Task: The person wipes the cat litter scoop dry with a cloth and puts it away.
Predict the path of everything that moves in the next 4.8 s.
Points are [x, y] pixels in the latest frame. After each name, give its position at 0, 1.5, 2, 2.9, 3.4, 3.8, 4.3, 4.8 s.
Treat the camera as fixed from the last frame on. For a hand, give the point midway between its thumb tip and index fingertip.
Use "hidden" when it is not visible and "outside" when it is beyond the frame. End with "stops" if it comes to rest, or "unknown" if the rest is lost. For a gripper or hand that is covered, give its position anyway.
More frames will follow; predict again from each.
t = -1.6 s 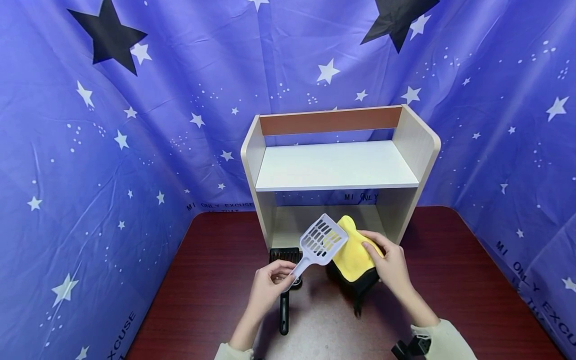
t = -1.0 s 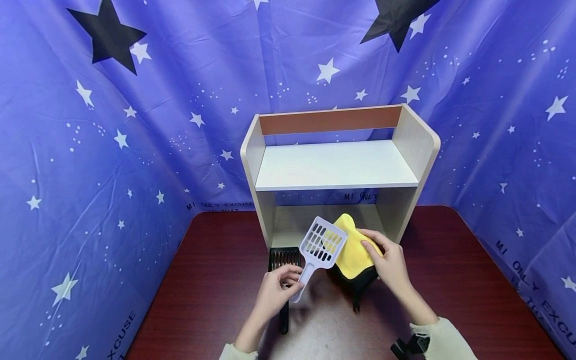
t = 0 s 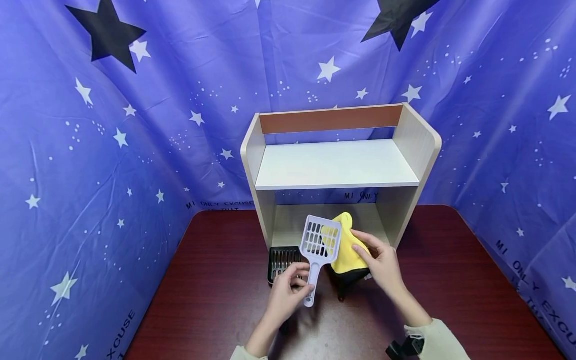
yellow and black cloth: [348, 252] [334, 273] [332, 278] [342, 268] [348, 258] [342, 266] [337, 273] [331, 281]
right hand: [357, 240] [337, 264] [333, 271] [352, 251] [356, 242] [349, 253] [343, 263] [332, 273]

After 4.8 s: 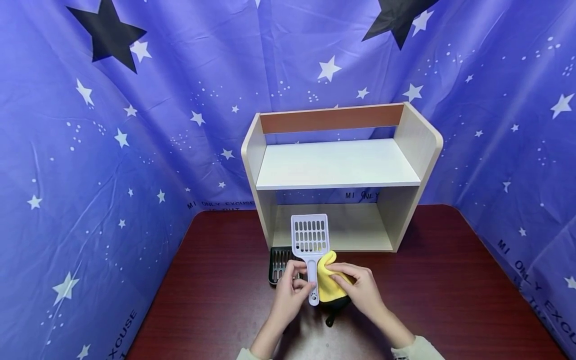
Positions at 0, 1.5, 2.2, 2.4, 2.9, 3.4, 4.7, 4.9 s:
light purple litter scoop: [311, 245] [283, 210] [278, 182] [277, 177] [277, 170] [276, 169] [277, 161] [277, 161]
yellow and black cloth: [332, 281] [336, 284] [335, 283] [336, 281] [336, 282] [341, 282] [348, 281] [349, 281]
left hand: [316, 278] [288, 241] [282, 210] [280, 201] [274, 186] [272, 190] [268, 202] [266, 221]
right hand: [333, 272] [351, 270] [349, 268] [350, 268] [351, 268] [354, 269] [363, 268] [364, 268]

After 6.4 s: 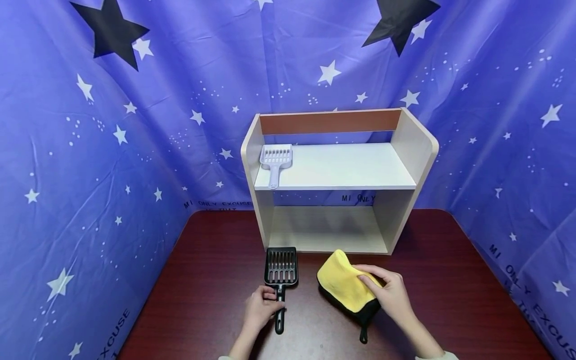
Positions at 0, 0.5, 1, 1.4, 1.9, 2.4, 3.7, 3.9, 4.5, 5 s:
black litter scoop: [281, 277] [292, 273] [307, 265] [313, 274] [314, 270] [319, 272] stops
yellow and black cloth: [347, 286] [347, 287] [344, 304] [338, 285] [336, 275] [336, 274] [350, 267] [345, 268] [332, 276] [335, 278]
left hand: [283, 301] [282, 294] [287, 283] [296, 286] [301, 285] [308, 285] [303, 285] [302, 283] [307, 282] [309, 285]
right hand: [361, 273] [360, 273] [345, 287] [344, 265] [344, 254] [342, 254] [365, 246] [358, 249] [336, 257] [343, 255]

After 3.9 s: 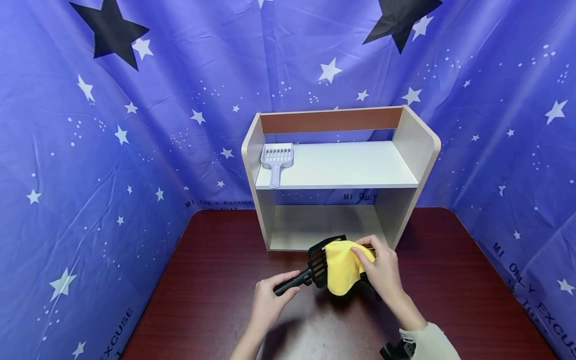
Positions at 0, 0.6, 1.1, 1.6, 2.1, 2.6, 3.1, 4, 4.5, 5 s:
black litter scoop: [320, 267] [320, 270] [321, 271] [322, 272] [315, 264] [324, 279] [330, 283] [319, 265] [325, 274] [330, 273]
yellow and black cloth: [347, 267] [334, 275] [337, 277] [345, 274] [359, 268] [359, 253] [332, 264] [351, 256] [355, 256] [334, 255]
left hand: [303, 282] [309, 282] [311, 284] [309, 285] [297, 283] [298, 293] [304, 294] [291, 277] [297, 282] [302, 280]
right hand: [359, 248] [338, 256] [345, 254] [357, 251] [372, 245] [374, 242] [345, 259] [361, 248] [367, 245] [345, 251]

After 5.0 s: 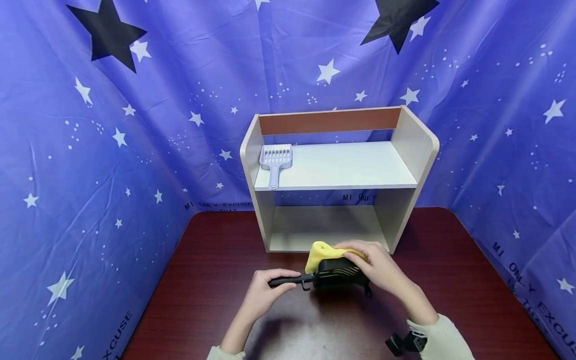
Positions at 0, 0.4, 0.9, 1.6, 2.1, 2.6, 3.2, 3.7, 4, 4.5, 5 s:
black litter scoop: [329, 274] [322, 268] [315, 261] [326, 267] [321, 270] [315, 264] [312, 262] [321, 271] [326, 276] [326, 276] [318, 271]
yellow and black cloth: [333, 256] [339, 253] [354, 259] [341, 247] [329, 249] [331, 248] [340, 252] [351, 261] [344, 257] [330, 258] [340, 256]
left hand: [302, 282] [295, 277] [289, 273] [300, 274] [298, 273] [293, 272] [287, 271] [294, 278] [299, 281] [300, 279] [292, 276]
right hand: [344, 252] [351, 250] [363, 249] [353, 240] [335, 256] [343, 255] [355, 254] [361, 251] [355, 249] [344, 258] [351, 257]

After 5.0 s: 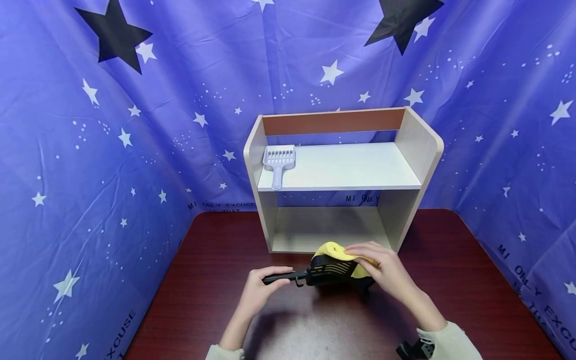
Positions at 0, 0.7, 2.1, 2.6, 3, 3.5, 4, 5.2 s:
black litter scoop: [321, 272] [314, 262] [317, 256] [321, 254] [317, 249] [311, 243] [310, 242] [312, 247]
yellow and black cloth: [343, 257] [359, 267] [354, 258] [354, 252] [348, 258] [339, 270] [333, 276] [339, 280]
left hand: [295, 276] [287, 270] [309, 288] [314, 289] [316, 284] [314, 278] [315, 276] [316, 282]
right hand: [355, 258] [370, 252] [364, 243] [365, 241] [355, 250] [347, 259] [341, 266] [348, 263]

